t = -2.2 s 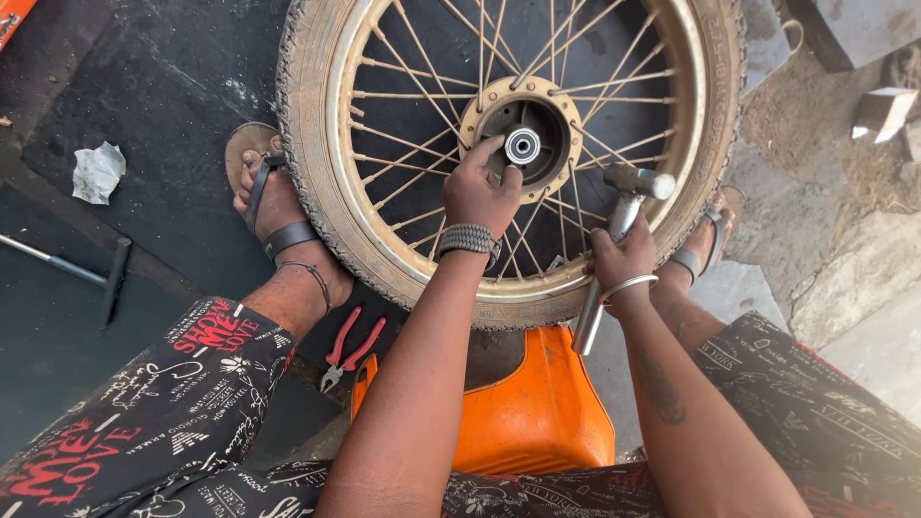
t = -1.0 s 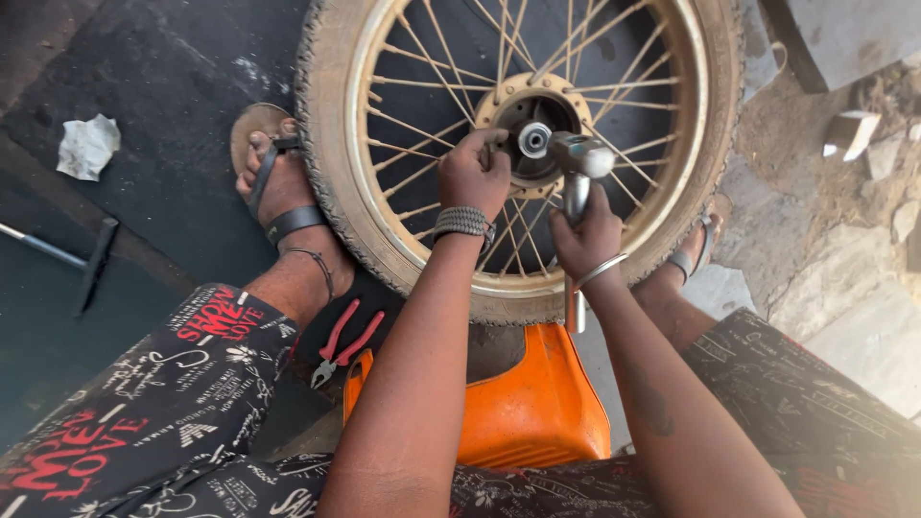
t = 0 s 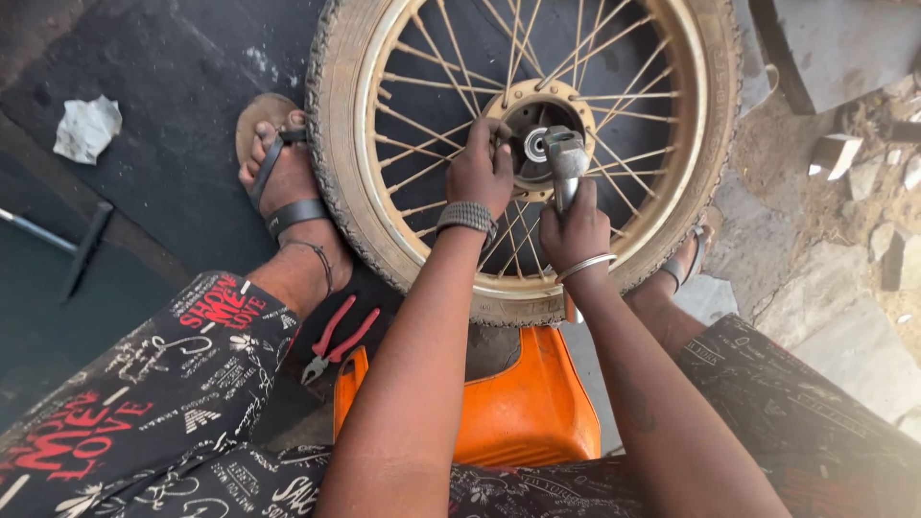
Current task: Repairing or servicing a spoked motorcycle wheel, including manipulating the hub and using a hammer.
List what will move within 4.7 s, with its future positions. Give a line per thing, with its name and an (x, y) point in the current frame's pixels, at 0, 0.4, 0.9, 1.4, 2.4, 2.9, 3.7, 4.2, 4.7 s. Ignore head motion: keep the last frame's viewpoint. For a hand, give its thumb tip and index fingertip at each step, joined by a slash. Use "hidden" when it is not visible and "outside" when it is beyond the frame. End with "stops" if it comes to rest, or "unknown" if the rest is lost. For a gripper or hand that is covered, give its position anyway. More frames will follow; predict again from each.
steel hammer: (567, 194) (553, 198) (719, 201) (780, 202) (771, 242) stops
left hand: (507, 148)/(501, 133) (510, 147)/(505, 134) (528, 175)/(523, 121) (505, 176)/(491, 96) (496, 172)/(480, 104) (505, 162)/(487, 102) (507, 166)/(521, 91) (500, 170)/(520, 91) (503, 146)/(520, 84)
right hand: (550, 208)/(574, 187) (549, 208)/(574, 191) (671, 181)/(691, 173) (719, 217)/(761, 201) (723, 293)/(698, 254) unknown

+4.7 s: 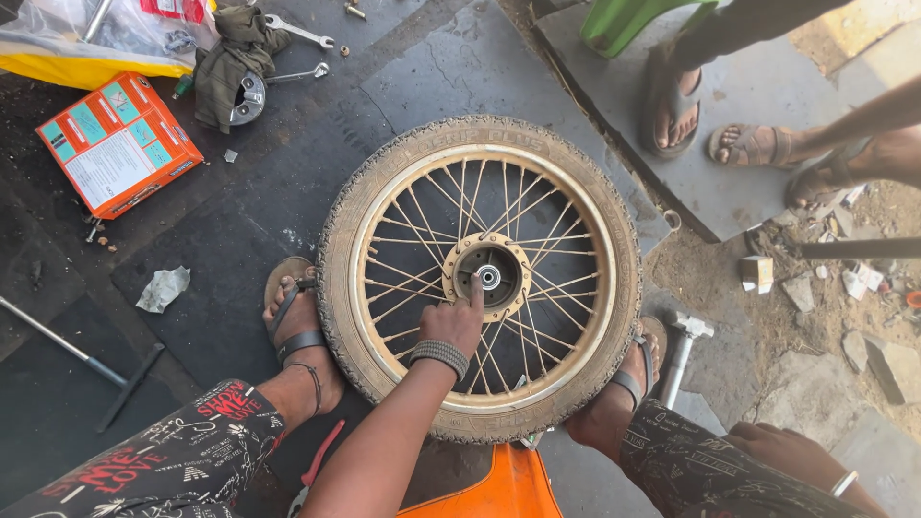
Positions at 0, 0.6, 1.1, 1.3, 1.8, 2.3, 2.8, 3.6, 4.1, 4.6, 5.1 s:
spoked motorcycle wheel: (479, 278) (479, 278) (479, 278) (479, 278) (479, 278) (479, 278) (474, 283) (448, 332) (450, 282) (460, 261) (459, 268)
left hand: (467, 316)/(472, 275) (480, 320)/(471, 272) (482, 330)/(487, 274) (471, 326)/(483, 278) (474, 330)/(474, 277) (477, 321)/(485, 285) (543, 434)/(523, 377) (267, 195)/(375, 216) (337, 224)/(315, 229) (461, 388)/(449, 377) (431, 447)/(461, 387)
right hand: (806, 473)/(790, 450) (779, 467)/(763, 436) (723, 472)/(709, 441) (726, 475)/(712, 443) (728, 475)/(709, 444) (726, 476)/(710, 445) (784, 452)/(792, 384) (741, 339)/(747, 299) (685, 355)/(694, 326) (719, 408)/(718, 365) (719, 499)/(719, 429)

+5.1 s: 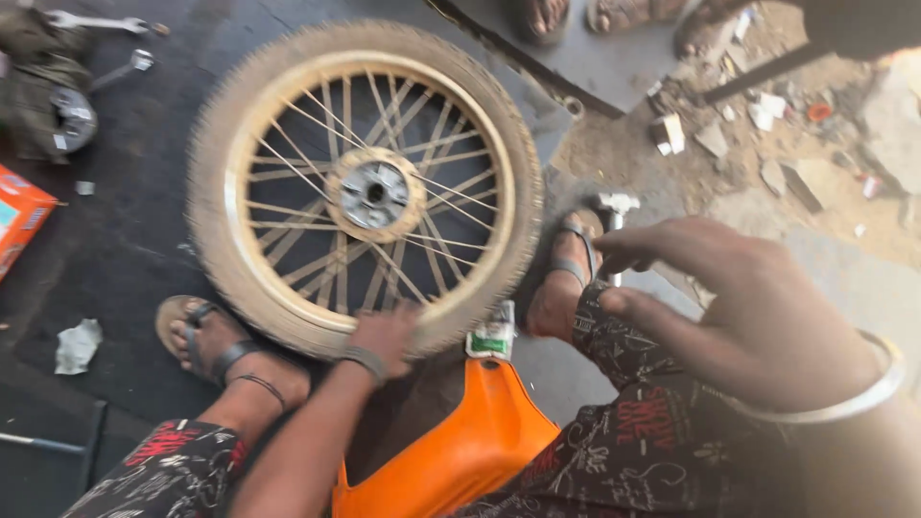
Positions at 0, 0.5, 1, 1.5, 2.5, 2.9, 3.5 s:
spoked motorcycle wheel: (367, 191) (338, 169) (345, 180) (373, 207) (369, 175) stops
green and white sachet: (491, 334) (491, 334) (503, 300) (529, 295) (209, 315) (139, 321) (172, 315)
bearing in clear plastic packet: hidden hidden hidden hidden (142, 274) (141, 302) (175, 282)
left hand: (403, 372)/(417, 310) (353, 329)/(367, 291) (361, 312)/(368, 290) (420, 335)/(420, 316) (161, 261)/(165, 261) (156, 289)/(169, 286) (210, 273)/(215, 282)
right hand: (609, 301)/(608, 241) (525, 356)/(525, 322) (518, 301)/(529, 296) (549, 285)/(545, 271) (261, 289)/(265, 271) (224, 312)/(223, 292) (256, 358)/(265, 355)

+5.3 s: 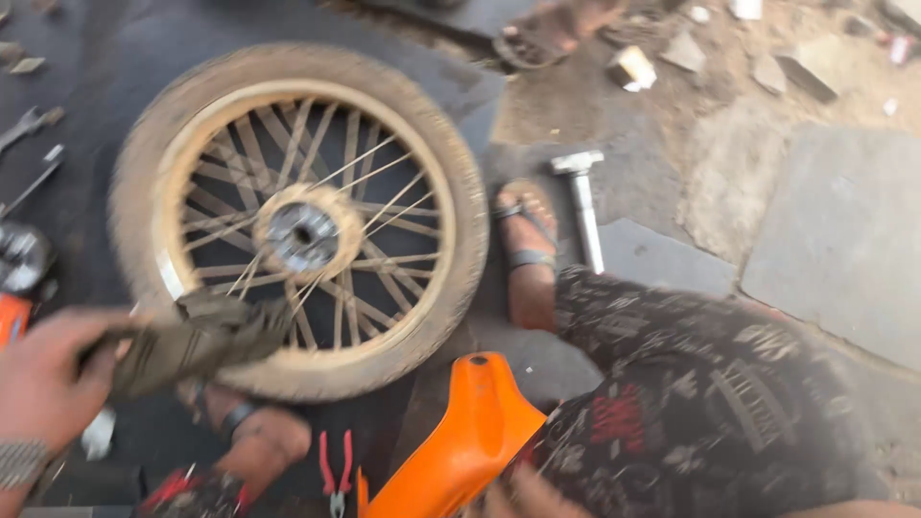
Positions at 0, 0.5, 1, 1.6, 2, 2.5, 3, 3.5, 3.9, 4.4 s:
spoked motorcycle wheel: (299, 223) (299, 223) (299, 223) (299, 223) (332, 267) (304, 279) stops
olive green rag: (194, 342) (206, 357) (218, 373) (320, 404) (402, 514) (407, 391) (415, 373) (383, 368) (378, 353) (378, 327)

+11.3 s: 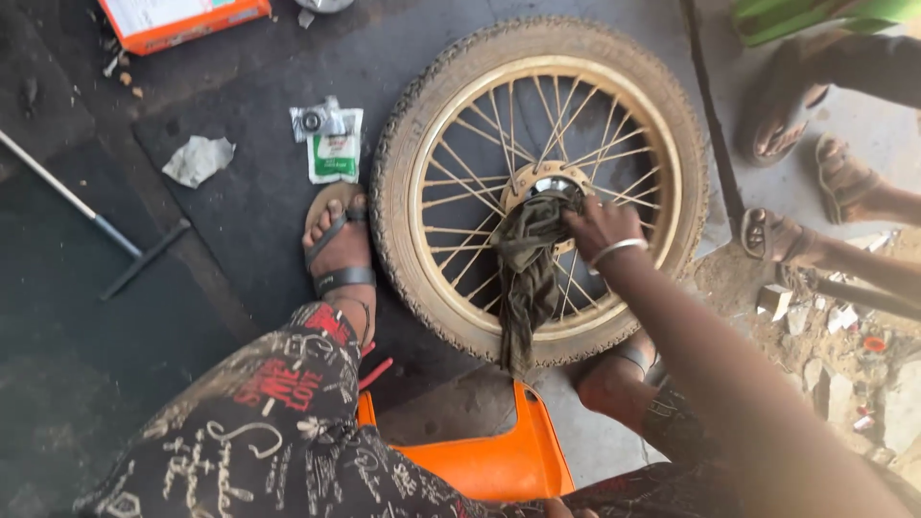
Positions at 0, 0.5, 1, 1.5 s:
bearing in clear plastic packet: (315, 121) (315, 121) (315, 121) (362, 139)
olive green rag: (530, 266) (536, 395) (573, 436) (581, 405)
right hand: (575, 228)/(566, 215) (602, 464)/(612, 438) (588, 459)/(587, 442) (600, 419)/(591, 383)

